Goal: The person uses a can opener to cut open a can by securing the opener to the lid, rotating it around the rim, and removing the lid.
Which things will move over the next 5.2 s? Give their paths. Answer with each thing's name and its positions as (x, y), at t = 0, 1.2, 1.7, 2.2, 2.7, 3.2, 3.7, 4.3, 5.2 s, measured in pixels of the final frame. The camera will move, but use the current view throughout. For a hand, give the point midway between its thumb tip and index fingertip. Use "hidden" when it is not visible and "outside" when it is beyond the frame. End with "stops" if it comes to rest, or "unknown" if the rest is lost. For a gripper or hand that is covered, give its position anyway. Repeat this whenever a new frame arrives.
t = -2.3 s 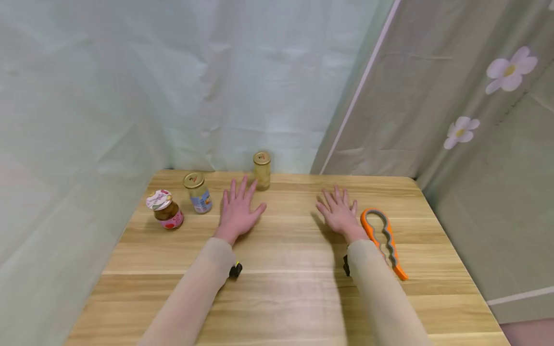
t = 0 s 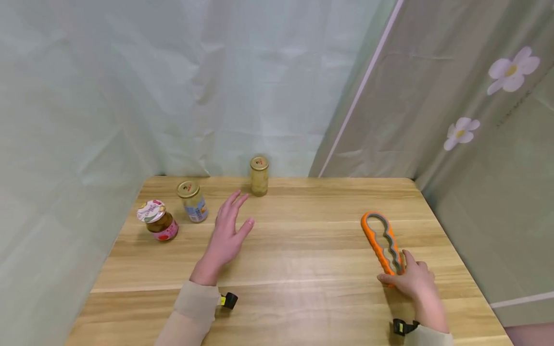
orange and gray jar opener: (383, 244) (384, 248) (388, 245) (394, 237) (394, 209) (379, 183) (359, 176) (356, 182) (355, 186)
left hand: (241, 207) (245, 214) (246, 217) (246, 216) (245, 216) (242, 214) (240, 211) (237, 199) (244, 175)
right hand: (383, 262) (393, 272) (393, 267) (396, 262) (386, 231) (360, 209) (349, 203) stops

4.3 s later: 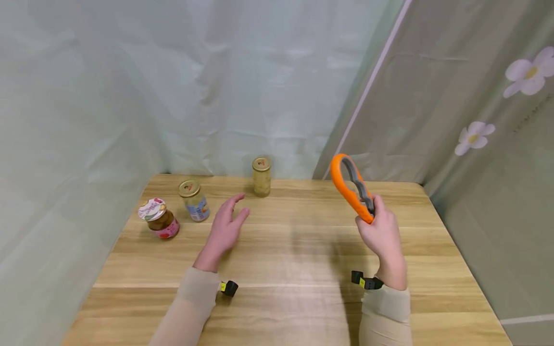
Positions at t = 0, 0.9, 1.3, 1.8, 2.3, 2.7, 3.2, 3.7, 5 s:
orange and gray jar opener: (354, 188) (352, 193) (353, 194) (352, 195) (356, 195) (356, 195) (345, 196) (337, 197) (300, 215)
slim glass jar of yellow puree: (261, 179) (261, 179) (261, 177) (262, 177) (262, 177) (262, 178) (266, 196) (278, 210) (299, 227)
small gold jar lid: (261, 164) (261, 164) (261, 164) (261, 164) (262, 165) (262, 166) (264, 182) (280, 198) (304, 215)
left hand: (237, 200) (246, 176) (254, 176) (257, 177) (258, 176) (260, 178) (267, 198) (279, 212) (296, 227)
right hand: (354, 209) (351, 207) (350, 206) (348, 207) (350, 209) (353, 207) (349, 206) (343, 205) (315, 213)

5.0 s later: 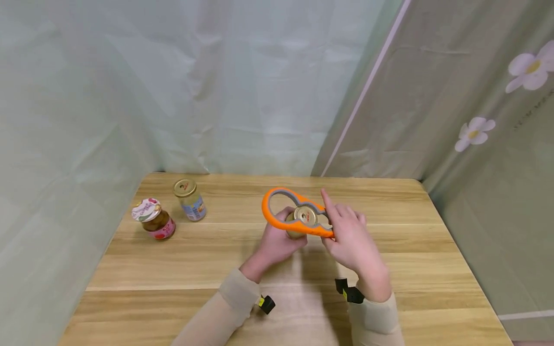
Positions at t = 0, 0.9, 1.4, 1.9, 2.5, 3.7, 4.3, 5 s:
orange and gray jar opener: (299, 214) (292, 211) (291, 212) (293, 216) (294, 217) (294, 223) (297, 225) (298, 228)
small gold jar lid: (305, 215) (298, 211) (298, 215) (300, 218) (301, 219) (302, 224) (304, 227) (306, 230)
left hand: (296, 226) (292, 225) (293, 227) (296, 228) (296, 226) (298, 236) (300, 239) (302, 242)
right hand: (315, 213) (310, 215) (310, 218) (311, 219) (312, 220) (314, 224) stops

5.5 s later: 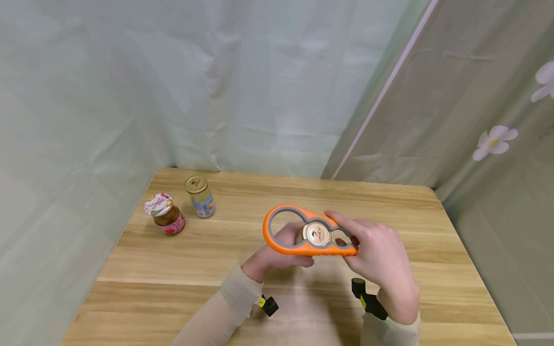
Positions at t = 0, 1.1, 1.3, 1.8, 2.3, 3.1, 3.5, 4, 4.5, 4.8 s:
orange and gray jar opener: (310, 233) (319, 230) (320, 230) (320, 230) (319, 232) (327, 229) stops
slim glass jar of yellow puree: (305, 236) (308, 230) (308, 228) (311, 227) (324, 214) (317, 206) (314, 204) stops
small gold jar lid: (317, 235) (325, 231) (326, 231) (327, 232) (325, 234) (333, 230) stops
left hand: (313, 247) (313, 230) (312, 229) (317, 228) (337, 230) (313, 210) (308, 205) (305, 202) (304, 202) (306, 207)
right hand: (328, 229) (332, 226) (334, 226) (334, 227) (333, 228) (339, 227) stops

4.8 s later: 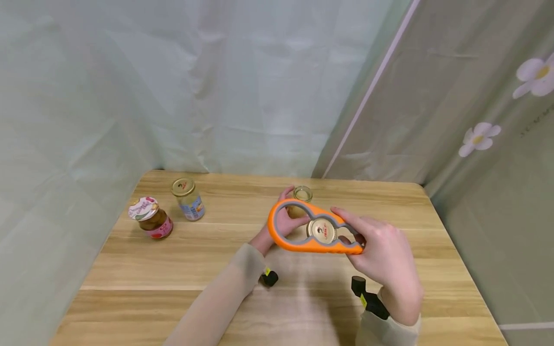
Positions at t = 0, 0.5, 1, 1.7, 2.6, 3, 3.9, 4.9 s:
orange and gray jar opener: (315, 229) (314, 229) (301, 234) (297, 241) (293, 250) (294, 252) (297, 250) (302, 244)
small gold jar lid: (321, 231) (320, 230) (308, 235) (304, 241) (300, 248) (301, 250) (301, 250) (301, 242)
left hand: (296, 207) (274, 200) (269, 215) (290, 234) (294, 241) (296, 243) (298, 242) (288, 239)
right hand: (328, 227) (326, 227) (317, 229) (315, 234) (308, 238) (304, 241) (307, 239) (320, 235)

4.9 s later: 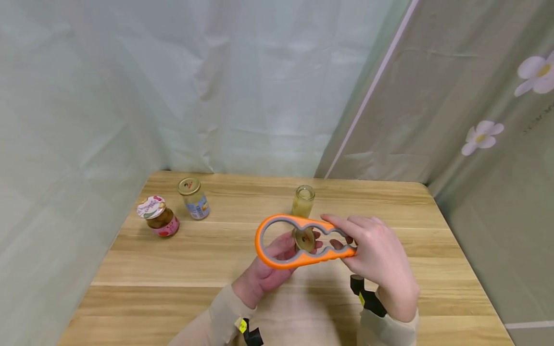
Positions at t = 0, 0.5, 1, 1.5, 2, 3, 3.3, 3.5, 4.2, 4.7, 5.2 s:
left hand: (291, 236) (293, 231) (296, 232) (299, 235) (299, 237) (299, 237) (298, 236) (296, 237) (295, 238) (296, 236) (313, 235)

